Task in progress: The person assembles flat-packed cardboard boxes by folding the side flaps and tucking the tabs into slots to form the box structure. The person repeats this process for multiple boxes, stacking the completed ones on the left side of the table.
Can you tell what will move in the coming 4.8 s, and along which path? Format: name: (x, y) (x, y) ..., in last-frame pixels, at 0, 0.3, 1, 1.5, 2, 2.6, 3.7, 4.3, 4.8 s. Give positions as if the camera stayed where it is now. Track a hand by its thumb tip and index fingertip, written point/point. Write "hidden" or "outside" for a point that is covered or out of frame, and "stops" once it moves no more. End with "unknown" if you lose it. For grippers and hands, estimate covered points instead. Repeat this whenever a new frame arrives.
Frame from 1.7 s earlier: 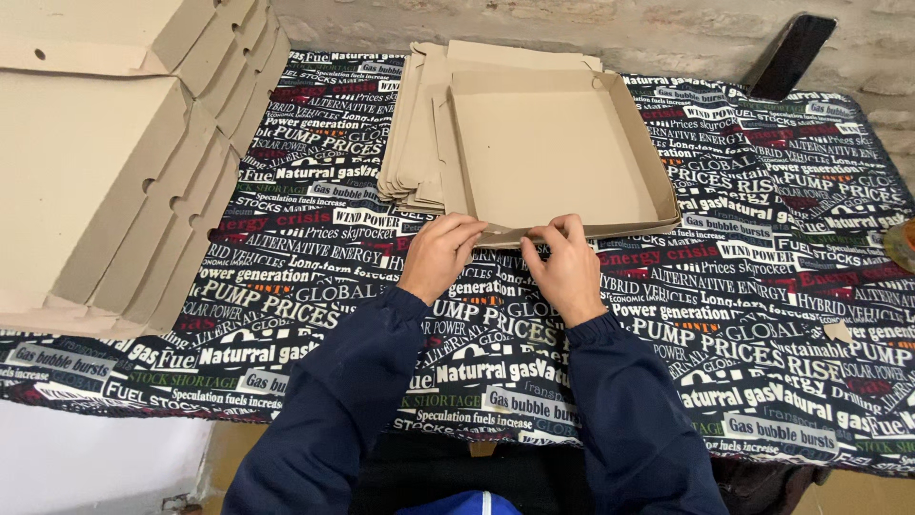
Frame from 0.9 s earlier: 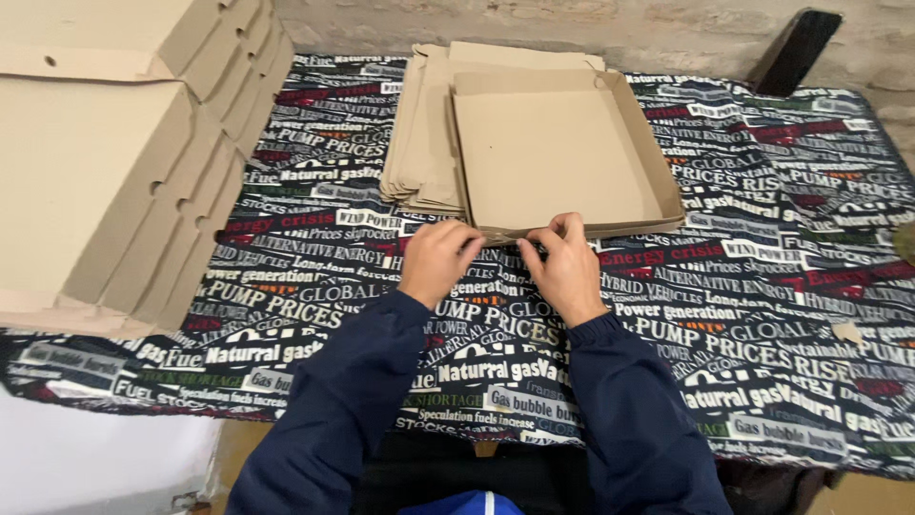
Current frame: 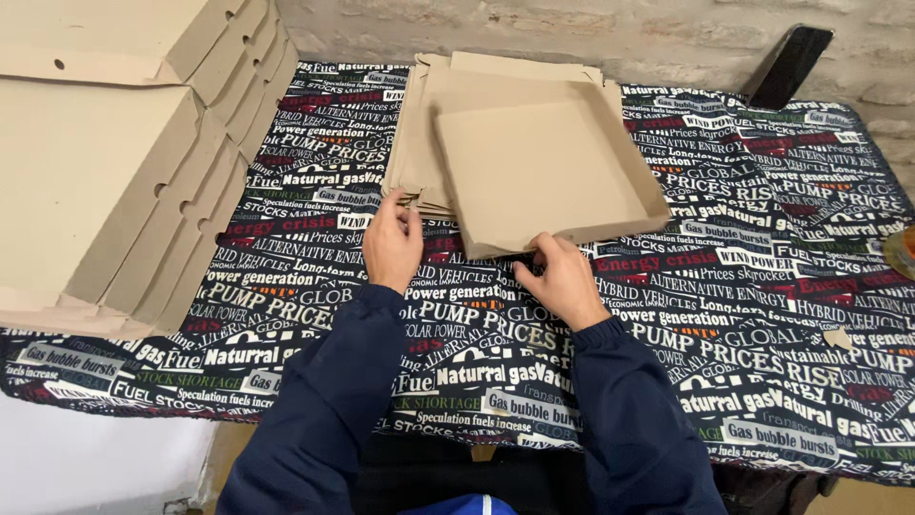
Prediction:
brown cardboard pizza box: (546, 166) (476, 167) (534, 158) (538, 159) (543, 161) stops
left hand: (413, 213)/(404, 193) (425, 225)/(425, 213) (445, 232)/(442, 228) (438, 238)/(439, 236) (440, 239)/(443, 240) (455, 239)/(452, 237) (444, 231)/(455, 223) stops
right hand: (516, 268)/(531, 251) (571, 241)/(582, 208) (521, 258)/(529, 229) (525, 238)/(532, 235) (529, 233)/(538, 235) (523, 239)/(532, 242) (490, 234)/(484, 228) (473, 237)/(462, 226) (471, 237)/(471, 224)

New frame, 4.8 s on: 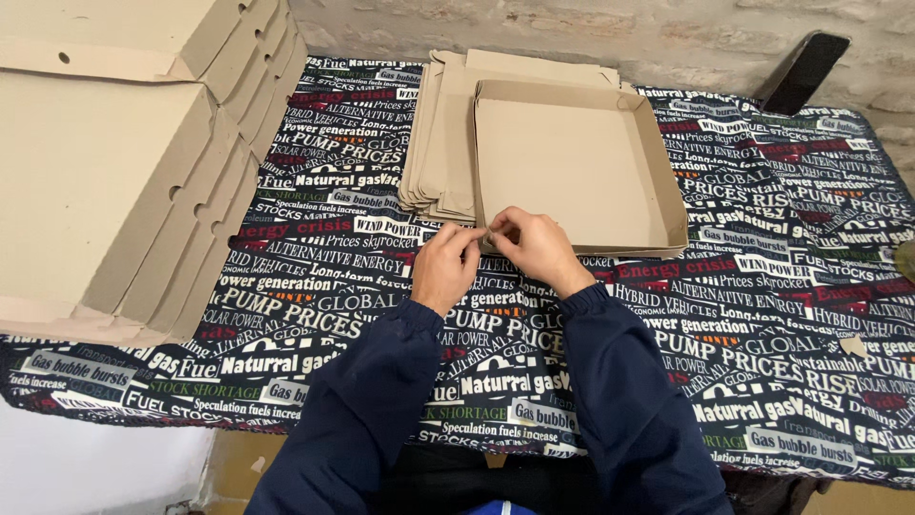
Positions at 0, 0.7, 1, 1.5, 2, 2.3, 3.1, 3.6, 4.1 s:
brown cardboard pizza box: (573, 169) (581, 160) (609, 140) (599, 182) (585, 165) (583, 166) (566, 168) (529, 143) (27, 190)
left hand: (472, 239)/(484, 233) (493, 248)/(487, 236) (505, 255)/(481, 210) (504, 261)/(480, 218) (492, 235)/(487, 224) (516, 255)/(498, 215) (487, 247)/(485, 209) (418, 243)/(385, 218) (43, 378)/(81, 330)
right hand: (494, 240)/(494, 227) (523, 156)/(520, 164) outside/(785, 24) (750, 223)/(721, 218) (702, 232)/(716, 237) (683, 227)/(689, 220) (672, 236)/(669, 229) (694, 227)/(661, 234) (636, 231)/(620, 238)

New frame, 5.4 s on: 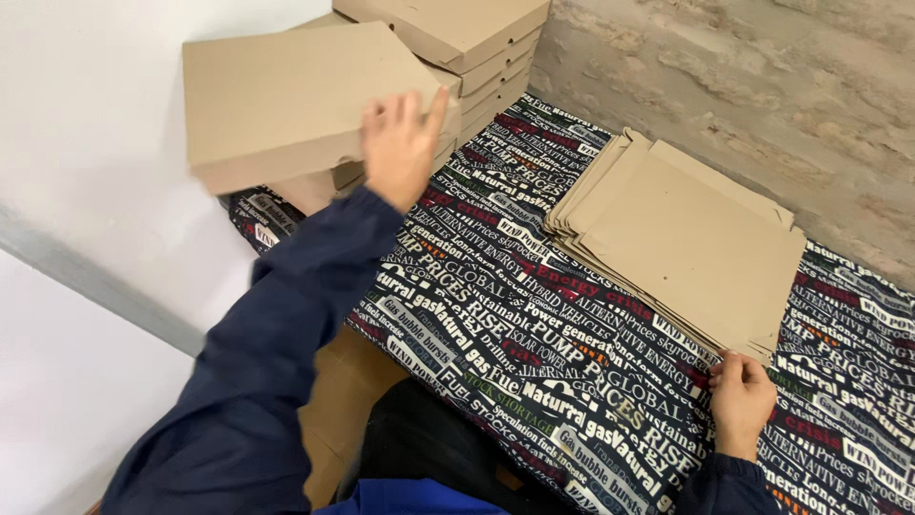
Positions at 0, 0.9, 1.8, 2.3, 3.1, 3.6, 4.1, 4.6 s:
brown cardboard pizza box: (307, 103) (328, 84) stops
brown cardboard pizza box: (689, 249) (689, 249) (689, 249) (728, 216) (743, 239) (763, 235) (803, 237) (806, 243)
left hand: (418, 125)/(440, 88) (426, 179)/(427, 161) (425, 206)/(413, 179) (582, 245)/(585, 219) (582, 260)/(583, 242) (599, 260)/(599, 256) (612, 277)/(627, 269) (608, 278)/(607, 273)
right hand: (734, 353)/(716, 356) (715, 352)/(701, 353) (701, 344)/(724, 338) (722, 332)/(734, 331) (774, 377)/(770, 374) (705, 338)/(731, 322) (672, 331)/(707, 310) (674, 332)/(708, 311)

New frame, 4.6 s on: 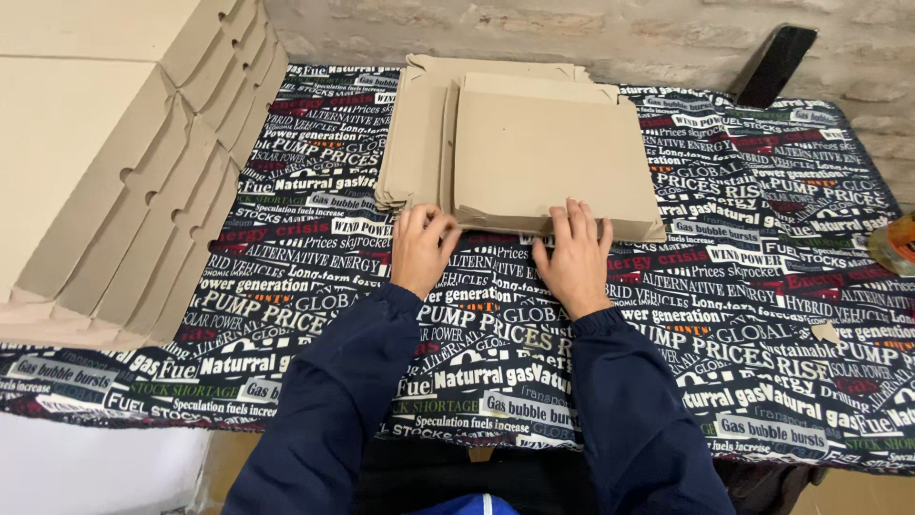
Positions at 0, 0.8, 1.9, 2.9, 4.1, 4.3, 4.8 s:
brown cardboard pizza box: (550, 157) (549, 158) (549, 158) (489, 162) (549, 167) (561, 177) (565, 174)
left hand: (456, 229)/(453, 225) (444, 222)/(443, 218) (424, 208)/(426, 202) (419, 214)/(426, 208) (459, 241)/(454, 237) (447, 231)/(446, 229) (455, 234)/(452, 229)
right hand: (538, 243)/(554, 209) (539, 233)/(549, 229) (548, 236)/(564, 220) (549, 250)/(549, 215) (529, 233)/(538, 233) (532, 238)/(543, 227) (524, 249)/(537, 238)

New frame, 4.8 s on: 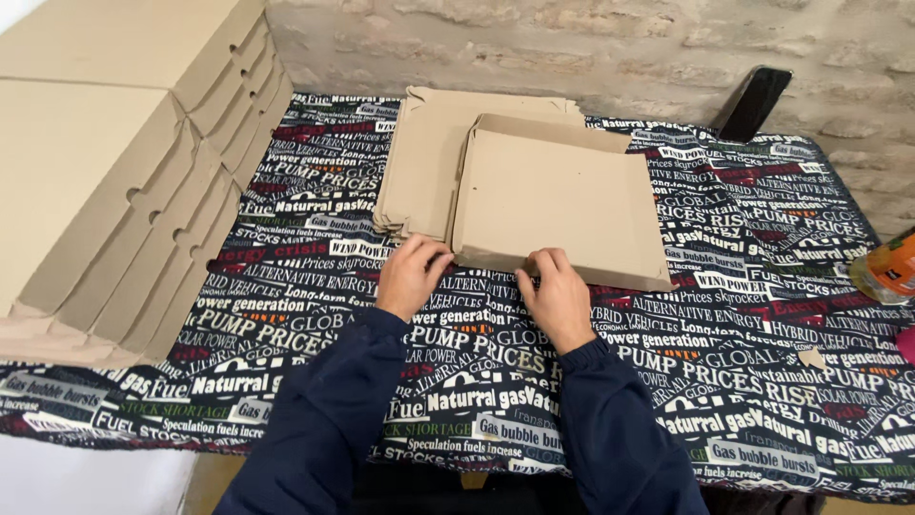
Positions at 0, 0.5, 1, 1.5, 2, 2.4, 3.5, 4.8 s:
brown cardboard pizza box: (558, 203) (563, 202) (533, 217) (510, 209) (508, 192) (515, 185) (558, 198) (551, 197)
left hand: (450, 258)/(448, 254) (475, 262)/(472, 260) (492, 285)/(497, 257) (481, 294)/(490, 282) (477, 306)/(476, 290) (479, 303)/(483, 262) (455, 256)/(458, 254) (449, 253)/(452, 249)
right hand: (518, 275)/(531, 264) (524, 276)/(534, 271) (512, 289)/(520, 273) (574, 283)/(563, 261) (533, 276)/(532, 255) (536, 262)/(536, 255) (511, 277)/(519, 245) (479, 268)/(494, 262)

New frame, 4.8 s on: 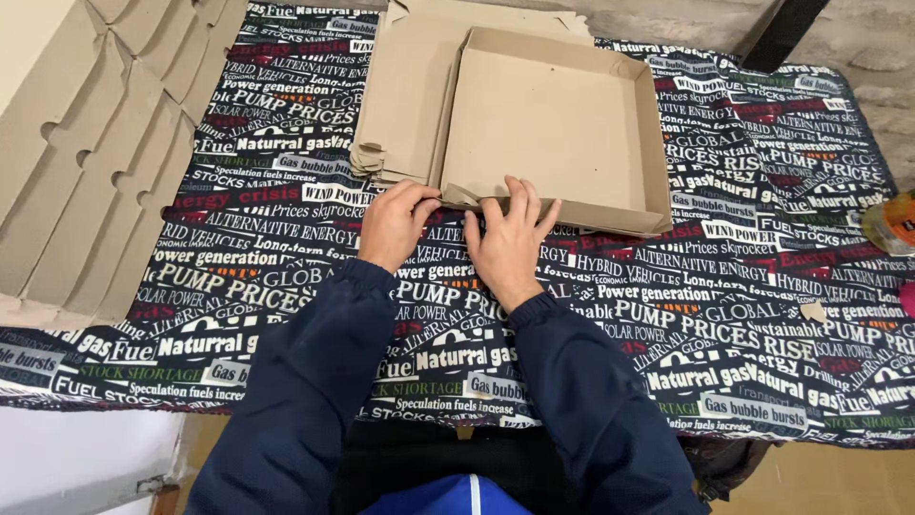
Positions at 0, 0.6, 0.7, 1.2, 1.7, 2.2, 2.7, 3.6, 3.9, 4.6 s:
brown cardboard pizza box: (553, 134) (548, 134) (548, 135) (542, 130) (537, 132) (541, 133) (559, 137) (570, 141) (579, 136) (650, 102)
left hand: (436, 199)/(439, 195) (432, 196)/(436, 190) (432, 196)/(436, 190) (443, 202)/(436, 199) (430, 190)/(423, 188) (439, 192)/(439, 177) (455, 205)/(455, 190) (463, 224)/(468, 202) (461, 226)/(467, 199) (498, 254)/(480, 185)
right hand: (470, 216)/(486, 209) (459, 209)/(475, 206) (459, 207)/(472, 205) (463, 212)/(470, 211) (473, 207)/(493, 210) (470, 203)/(486, 208) (504, 206)/(518, 211) (509, 205)/(494, 194) (553, 147)/(525, 137) outside

